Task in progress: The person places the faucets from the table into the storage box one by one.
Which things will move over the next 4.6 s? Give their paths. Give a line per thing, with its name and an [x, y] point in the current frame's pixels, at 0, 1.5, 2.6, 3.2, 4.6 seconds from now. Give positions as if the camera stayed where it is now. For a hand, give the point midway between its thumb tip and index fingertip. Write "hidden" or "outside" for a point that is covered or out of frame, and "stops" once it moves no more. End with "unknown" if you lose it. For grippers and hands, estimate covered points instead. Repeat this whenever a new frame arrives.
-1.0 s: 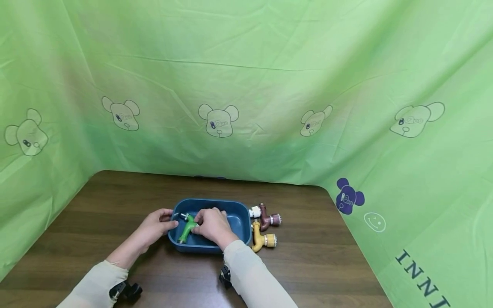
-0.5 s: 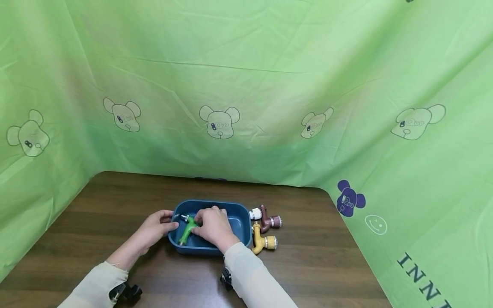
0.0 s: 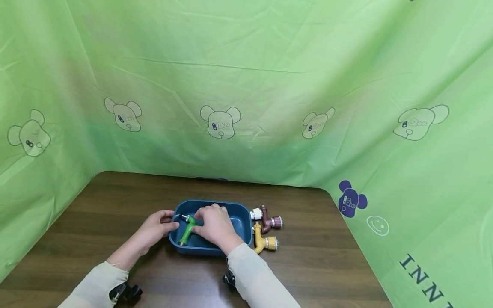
right hand: [206, 223] [214, 225] [228, 227] [232, 227] [249, 229]

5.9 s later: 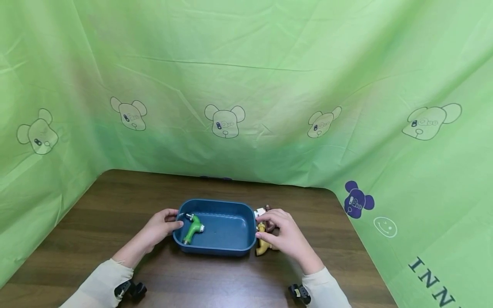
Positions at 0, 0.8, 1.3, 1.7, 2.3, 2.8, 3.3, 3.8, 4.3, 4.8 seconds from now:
right hand: [269, 228] [282, 229] [284, 230] [284, 232] [285, 234] [284, 237] [285, 238] [285, 240] stops

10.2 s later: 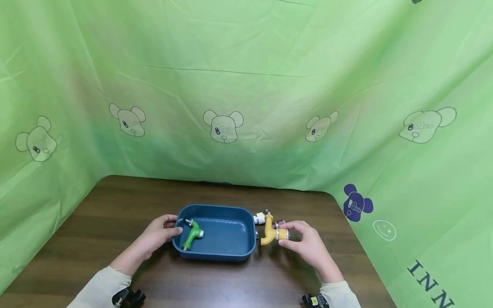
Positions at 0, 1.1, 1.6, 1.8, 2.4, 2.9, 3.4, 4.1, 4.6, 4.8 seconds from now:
yellow faucet: [270, 234] [262, 222] [260, 222] [258, 222] [255, 219] [248, 216] [242, 216] [232, 215] [228, 214] [226, 215]
right hand: [293, 234] [284, 223] [281, 223] [281, 223] [278, 221] [271, 219] [265, 217] [255, 216] [251, 215] [248, 216]

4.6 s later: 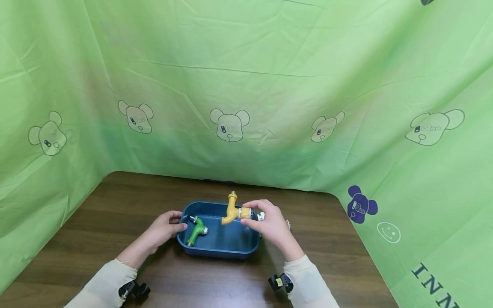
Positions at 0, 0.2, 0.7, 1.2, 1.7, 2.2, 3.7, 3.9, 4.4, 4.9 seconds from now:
yellow faucet: [233, 212] [230, 213] [227, 213] [222, 215] [218, 217] [214, 220] [209, 225] stops
right hand: [255, 214] [253, 214] [249, 215] [244, 216] [240, 218] [237, 220] [231, 225] stops

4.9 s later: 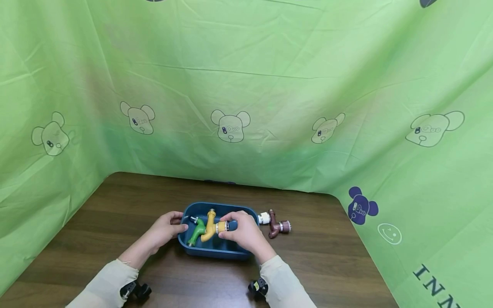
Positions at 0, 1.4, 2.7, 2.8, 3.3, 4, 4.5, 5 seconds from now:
right hand: [232, 228] [232, 230] [232, 234] [233, 235] [232, 237] stops

